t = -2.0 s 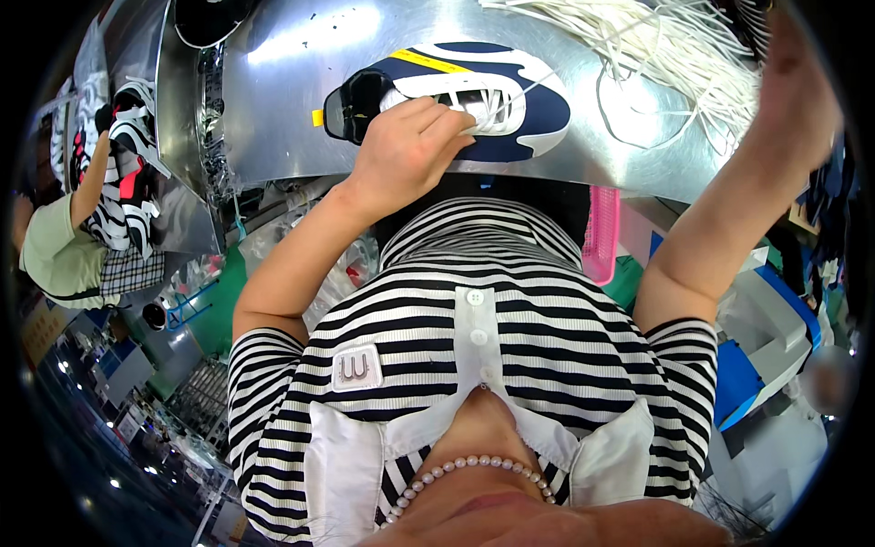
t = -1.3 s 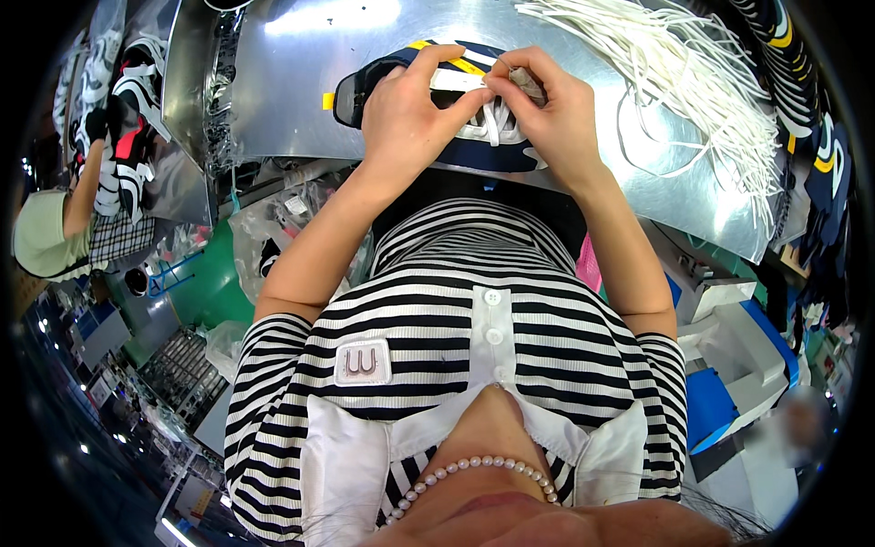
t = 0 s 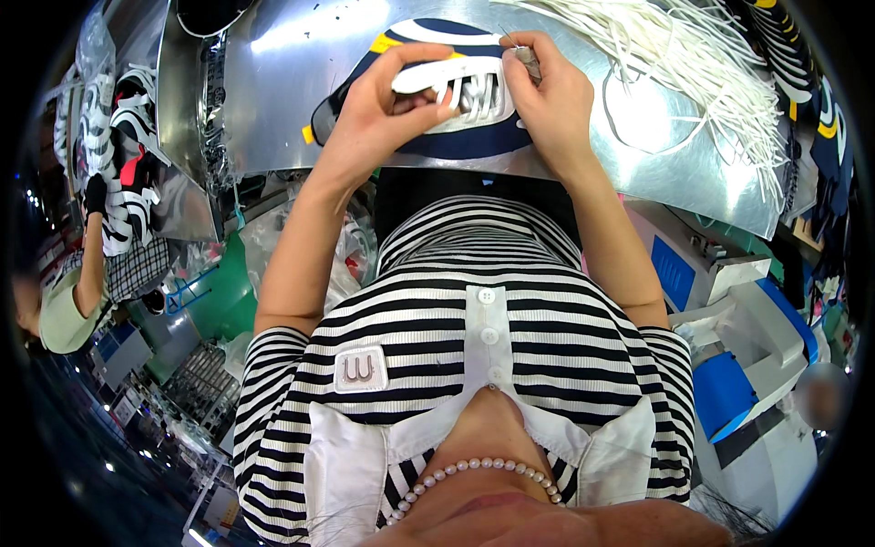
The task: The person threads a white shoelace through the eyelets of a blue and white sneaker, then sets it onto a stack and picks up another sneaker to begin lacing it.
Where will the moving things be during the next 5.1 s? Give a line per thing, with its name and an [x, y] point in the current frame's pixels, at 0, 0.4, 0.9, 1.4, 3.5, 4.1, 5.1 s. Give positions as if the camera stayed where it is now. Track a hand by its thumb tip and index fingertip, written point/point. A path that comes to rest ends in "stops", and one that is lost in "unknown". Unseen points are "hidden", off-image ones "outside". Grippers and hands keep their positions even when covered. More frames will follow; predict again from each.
navy and white sneaker upper: [448, 89] [450, 84] [447, 76] [432, 80] [323, 66] outside [196, 29]
navy and white sneaker upper: hidden hidden hidden hidden outside outside [412, 42]
white shoelace: [473, 94] [459, 92] [463, 84] [449, 81] hidden outside outside
small lacing awl: [526, 57] [491, 95] [509, 154] [497, 89] [489, 43] [571, 13] hidden
left hand: [451, 109]/[443, 60] [459, 89]/[457, 53] [428, 68]/[416, 33] [432, 116]/[424, 94] [256, 82]/[278, 47] outside [288, 87]/[325, 54]
right hand: [507, 59]/[510, 45] [474, 89]/[463, 77] [479, 150]/[470, 130] [449, 95]/[452, 96] [472, 44]/[469, 29] [552, 11]/[560, 7] [545, 60]/[541, 57]

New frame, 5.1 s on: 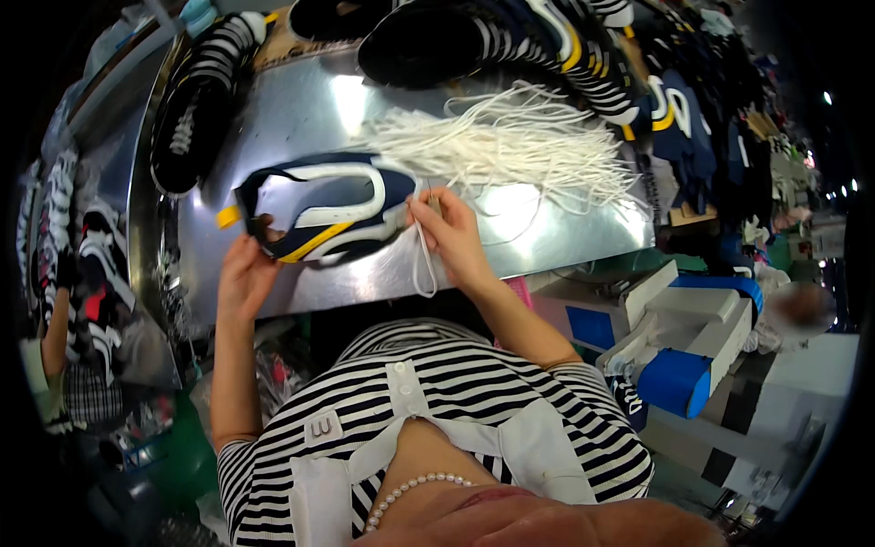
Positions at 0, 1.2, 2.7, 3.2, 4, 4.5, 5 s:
navy and white sneaker upper: [328, 208] [309, 223] [315, 251] [322, 229] [254, 173] [339, 230] [334, 231]
white shoelace: [422, 253] [374, 256] [384, 273] [382, 273] [320, 224] [404, 246] [388, 230]
small lacing awl: hidden [370, 215] hidden hidden hidden [417, 213] [396, 191]
left hand: [248, 242]/[270, 218] [334, 214]/[340, 211] [349, 235]/[345, 220] [322, 218]/[336, 220] [254, 211]/[242, 197] [354, 253]/[346, 239] [370, 235]/[358, 233]
right hand: [414, 205]/[412, 203] [349, 228]/[363, 200] [358, 221]/[369, 207] [371, 214]/[380, 187] [378, 284]/[382, 273] [393, 224]/[390, 221] [374, 191]/[371, 184]

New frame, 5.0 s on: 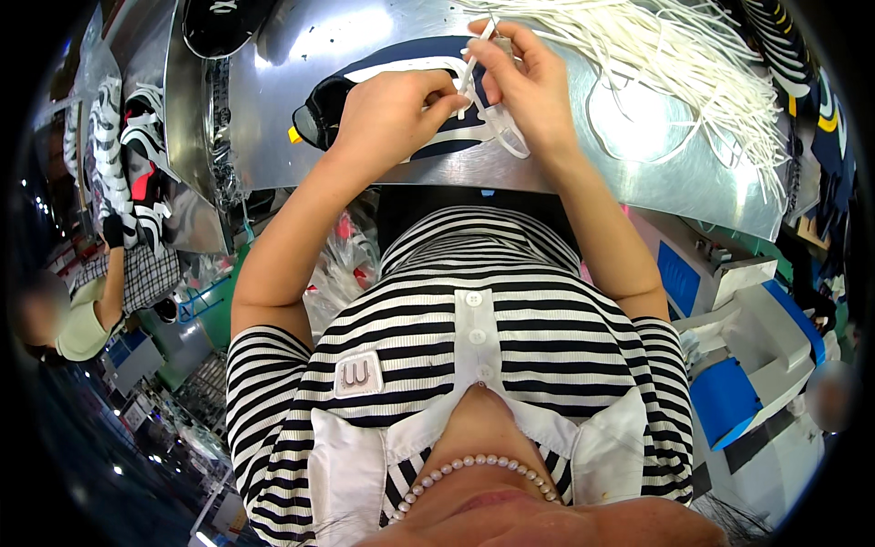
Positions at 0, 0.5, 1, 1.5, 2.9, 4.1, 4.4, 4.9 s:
navy and white sneaker upper: [410, 93] [421, 93] [414, 104] [405, 94] [433, 98] [422, 101] stops
white shoelace: [485, 103] [477, 78] [476, 70] [472, 172] [282, 99] [462, 77] [465, 115] [464, 95]
small lacing awl: [503, 52] [503, 123] hidden hidden [576, 89] [584, 48] [506, 85] [510, 96]
left hand: [460, 104]/[444, 98] [455, 95]/[441, 97] [444, 120]/[451, 99] [433, 149]/[445, 128] [164, 140]/[163, 138] [418, 104]/[412, 96] [447, 84]/[444, 76] [446, 61]/[440, 107]
right hand: [470, 48]/[467, 39] [484, 124]/[489, 116] [460, 101]/[483, 89] [580, 90]/[586, 79] [534, 87]/[564, 88] [540, 38]/[530, 33] [458, 95]/[462, 92] [462, 60]/[469, 54]

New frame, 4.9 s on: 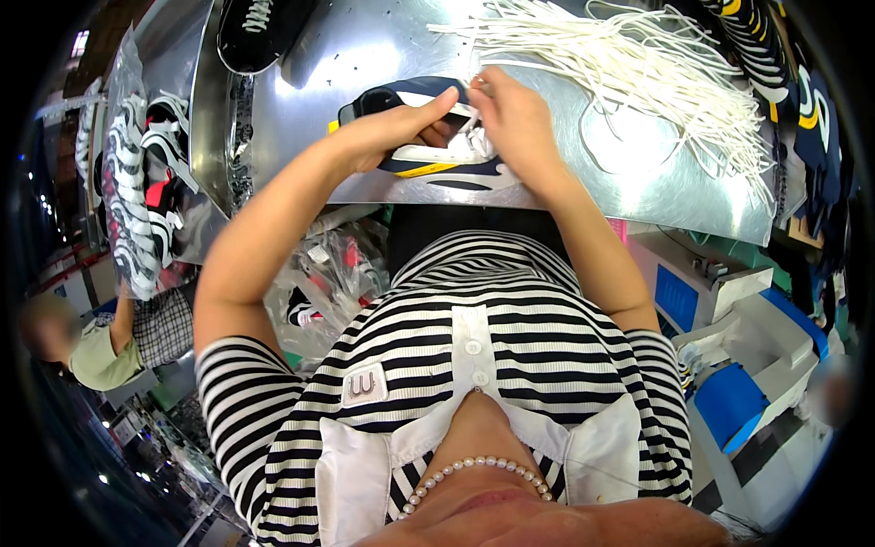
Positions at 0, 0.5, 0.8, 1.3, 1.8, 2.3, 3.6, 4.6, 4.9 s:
navy and white sneaker upper: [435, 134] [442, 133] [440, 133] [444, 137] [445, 133] [436, 129] [457, 138] [463, 133] [469, 132]
white shoelace: [472, 123] [486, 136] [484, 144] [488, 153] [487, 151] [482, 164] [486, 130] [491, 141] [492, 132]
small lacing awl: [514, 122] [517, 131] [505, 137] [514, 148] hidden hidden hidden [511, 173] [528, 172]
left hand: [457, 93]/[450, 136] [478, 124]/[466, 143] [471, 132]/[461, 141] [481, 142]/[470, 139] [468, 137]/[465, 147] [459, 131]/[464, 146] [464, 175]/[458, 165] [474, 177]/[469, 161] [475, 173]/[472, 161]
right hand: [471, 91]/[476, 86] [485, 132]/[495, 111] [476, 141]/[486, 116] [504, 149]/[506, 140] [501, 147]/[507, 143] [482, 141]/[489, 119] [506, 77]/[514, 70] [498, 177]/[507, 170] [490, 166]/[497, 161]

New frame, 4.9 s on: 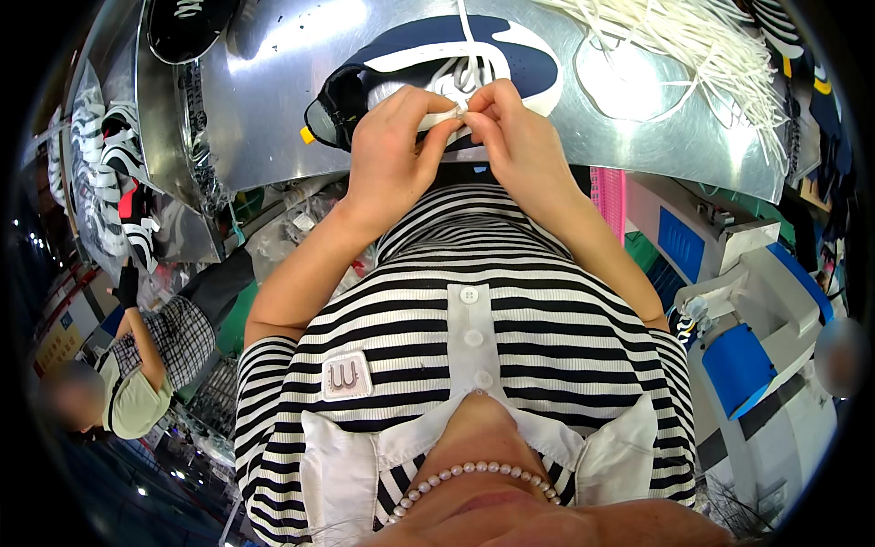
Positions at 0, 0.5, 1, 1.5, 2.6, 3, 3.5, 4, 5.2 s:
navy and white sneaker upper: [440, 78] [432, 84] [432, 106] [437, 119] [437, 105] [436, 99] [437, 84] [441, 87] [407, 34]
white shoelace: [468, 75] [467, 79] [457, 134] [472, 128] [463, 116] [464, 110] [448, 112] [477, 84] [449, 51]
small lacing awl: [516, 120] [557, 119] [477, 106] [477, 66] [488, 86] [498, 87] [514, 60] [528, 38] [521, 84]
left hand: [451, 125]/[447, 111] [441, 129]/[437, 119] [444, 150]/[439, 145] [455, 105]/[423, 65] [439, 82]/[418, 49] [447, 88]/[416, 49] [430, 90]/[426, 58] [437, 68]/[407, 30] [444, 77]/[426, 65]
right hand: [469, 116]/[478, 109] [524, 117]/[527, 104] [453, 106]/[445, 94] [450, 77]/[445, 66] [469, 94]/[482, 74] [476, 94]/[489, 79] [454, 90]/[467, 65] [510, 40]/[508, 21] [480, 91]/[486, 81]

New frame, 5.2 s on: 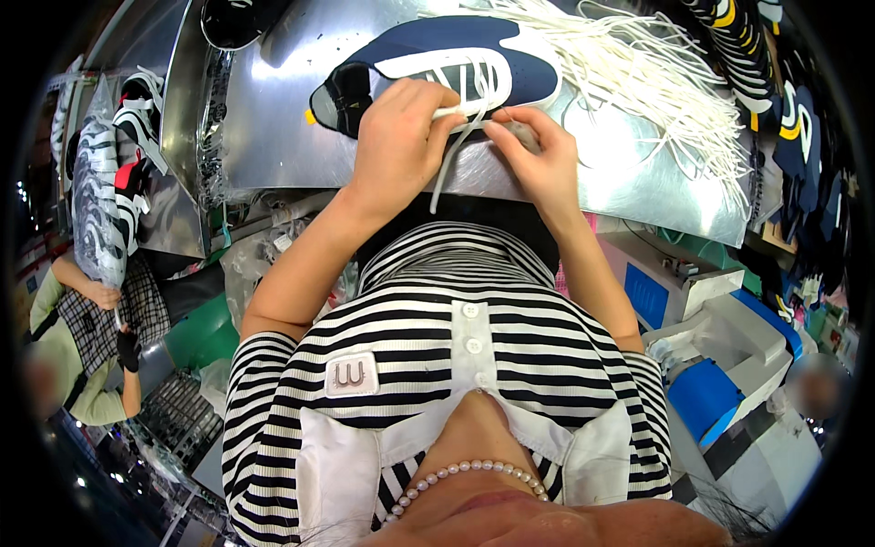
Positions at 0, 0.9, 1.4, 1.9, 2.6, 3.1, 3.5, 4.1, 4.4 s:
navy and white sneaker upper: [437, 75] [429, 101] [424, 102] [432, 101] [422, 108] [418, 112] [442, 123] [427, 127] [425, 126]
white shoelace: [468, 96] [476, 102] [474, 94] [473, 96] [467, 149] [454, 143] [476, 128] [462, 129] [458, 131]
small lacing awl: [518, 133] [520, 93] [509, 121] [498, 146] [481, 120] [470, 103] [474, 96] [480, 86] [491, 118]
left hand: [460, 117]/[448, 104] [446, 118]/[444, 102] [456, 128]/[442, 105] [458, 130]/[443, 112] [445, 147]/[447, 140] [439, 144]/[441, 135] [447, 152]/[452, 136] [448, 110]/[424, 80] [444, 116]/[424, 85]
right hand: [485, 134]/[490, 127] [489, 97]/[487, 88] [503, 99]/[509, 92] [483, 142]/[494, 142] [484, 130]/[477, 104] [451, 118]/[448, 104] [646, 6]/outside [456, 93]/[455, 88] [474, 120]/[481, 115]

